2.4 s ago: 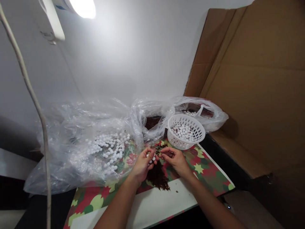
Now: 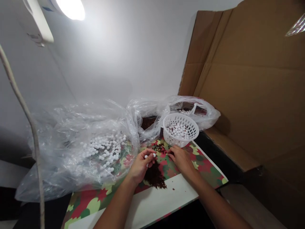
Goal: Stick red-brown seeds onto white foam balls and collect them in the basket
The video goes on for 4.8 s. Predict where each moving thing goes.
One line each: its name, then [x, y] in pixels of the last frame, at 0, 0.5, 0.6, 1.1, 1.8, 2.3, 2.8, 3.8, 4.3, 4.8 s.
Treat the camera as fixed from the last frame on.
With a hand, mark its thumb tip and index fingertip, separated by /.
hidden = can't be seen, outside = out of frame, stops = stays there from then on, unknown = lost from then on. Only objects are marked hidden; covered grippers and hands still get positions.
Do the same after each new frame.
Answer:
handful of white foam balls: [149, 157] [149, 158] [149, 158] [148, 159] [148, 164] [147, 158] [146, 157] [143, 157] [153, 155] [154, 155]
left hand: [155, 154]/[155, 154] [156, 157]/[156, 156] [156, 157]/[156, 156] [157, 159]/[155, 160] [154, 152]/[157, 153] [156, 156]/[154, 156] [155, 156]/[152, 158] [147, 149]/[146, 156] [155, 156]/[153, 153] [155, 155]/[154, 153]
right hand: [170, 154]/[169, 155] [158, 159]/[158, 159] [158, 159]/[158, 158] [157, 160]/[156, 156] [168, 154]/[166, 154] [157, 157]/[157, 157] [155, 158]/[157, 158] [168, 150]/[168, 152] [167, 155]/[168, 156] [159, 156]/[158, 156]

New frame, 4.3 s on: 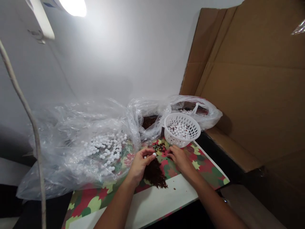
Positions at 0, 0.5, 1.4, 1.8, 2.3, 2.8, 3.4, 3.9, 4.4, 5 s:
bunch of seeded white foam balls: hidden hidden [165, 156] [165, 155] [165, 156] [180, 131] hidden hidden hidden hidden
handful of white foam balls: hidden hidden hidden hidden hidden hidden hidden [109, 150] [145, 159] [150, 157]
left hand: [156, 155]/[154, 152] [156, 154]/[155, 152] [156, 155]/[156, 153] [154, 155]/[156, 154] [154, 154]/[156, 154] [127, 144]/[122, 143] [122, 151]/[121, 150] [112, 143]/[112, 142] [148, 150]/[151, 150] [154, 152]/[155, 153]
right hand: [168, 154]/[169, 156] [160, 155]/[159, 155] [157, 155]/[158, 156] [156, 157]/[159, 155] [157, 155]/[158, 154] [171, 131]/[171, 129] [163, 155]/[159, 156] [161, 166]/[161, 166] [161, 158]/[163, 158] [160, 157]/[160, 155]

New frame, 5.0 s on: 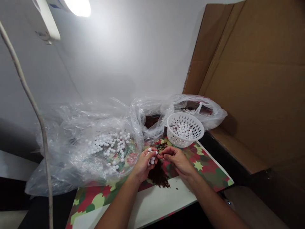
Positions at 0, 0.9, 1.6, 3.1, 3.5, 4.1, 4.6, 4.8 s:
left hand: [157, 152]/[158, 152] [159, 154]/[157, 155] [151, 148]/[157, 148] [157, 151]/[157, 156] [157, 152]/[154, 157] [159, 155]/[157, 156] [155, 152]/[157, 149] [155, 152]/[158, 150]
right hand: [163, 156]/[162, 154] [160, 156]/[160, 156] [171, 150]/[169, 148] [162, 157]/[162, 157] [159, 158]/[160, 159] [161, 157]/[159, 156] outside [174, 221]/[171, 224]

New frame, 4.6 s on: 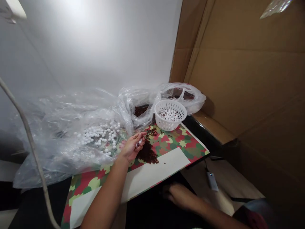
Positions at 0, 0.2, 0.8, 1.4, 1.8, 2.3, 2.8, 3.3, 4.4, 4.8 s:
handful of white foam balls: [140, 142] [140, 144] [144, 148] [141, 140] [140, 143] [139, 139] [138, 140] [138, 141] [140, 142] [140, 139]
left hand: [142, 136]/[145, 134] [143, 135]/[146, 134] [150, 142]/[149, 144] [143, 135]/[145, 134] [143, 135]/[144, 134] [144, 136]/[144, 137] [145, 136]/[143, 140] [146, 138]/[146, 141] [141, 133]/[144, 136] [145, 137]/[144, 137]
right hand: [167, 196]/[164, 197] [164, 193]/[162, 196] [150, 145]/[150, 139] [165, 135]/[163, 133] [166, 135]/[165, 135] [146, 135]/[148, 139] [145, 137]/[147, 139] [146, 138]/[143, 139] [158, 136]/[155, 136] [151, 136]/[151, 137]

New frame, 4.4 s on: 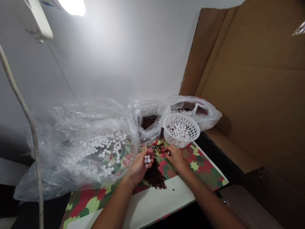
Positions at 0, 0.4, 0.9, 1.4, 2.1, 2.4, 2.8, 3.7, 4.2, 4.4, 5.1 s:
bunch of seeded white foam balls: [169, 153] [166, 153] [161, 155] [159, 155] [163, 156] [161, 156] [163, 154] [160, 156] [160, 155] stops
left hand: [150, 150]/[152, 153] [154, 155]/[152, 154] [152, 154]/[151, 153] [153, 154]/[150, 154] [151, 151]/[152, 150] [150, 151]/[151, 151] [152, 153]/[153, 153] [152, 153]/[153, 153] [146, 150]/[148, 149] [149, 153]/[148, 151] [150, 151]/[149, 153]
right hand: [167, 153]/[163, 152] [159, 153]/[160, 154] [155, 156]/[156, 158] [153, 156]/[153, 152] [158, 156]/[157, 156] [159, 155]/[157, 156] [156, 154]/[157, 155] [154, 155]/[150, 154] [156, 152]/[158, 156] [157, 157]/[154, 156] [151, 154]/[153, 155]

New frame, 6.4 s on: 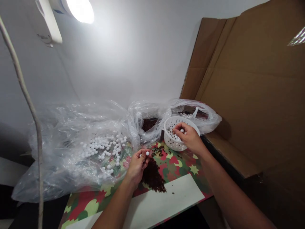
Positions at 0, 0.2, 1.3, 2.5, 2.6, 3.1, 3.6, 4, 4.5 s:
handful of white foam balls: [145, 155] [145, 151] [147, 155] [147, 157] [146, 157] [146, 155] [153, 155] stops
left hand: [148, 151]/[149, 152] [148, 147]/[148, 148] [147, 148]/[149, 151] [151, 153]/[147, 158] [152, 153]/[147, 156] [150, 152]/[148, 152] [155, 154]/[153, 153] [155, 154]/[154, 154] [156, 155]/[155, 156]
right hand: [173, 130]/[174, 132] [173, 125]/[176, 127] [156, 155]/[156, 156] [153, 159]/[151, 156] [152, 161]/[149, 156] [161, 155]/[160, 154] [161, 155]/[161, 155] [157, 154]/[156, 155] [156, 156]/[156, 156]

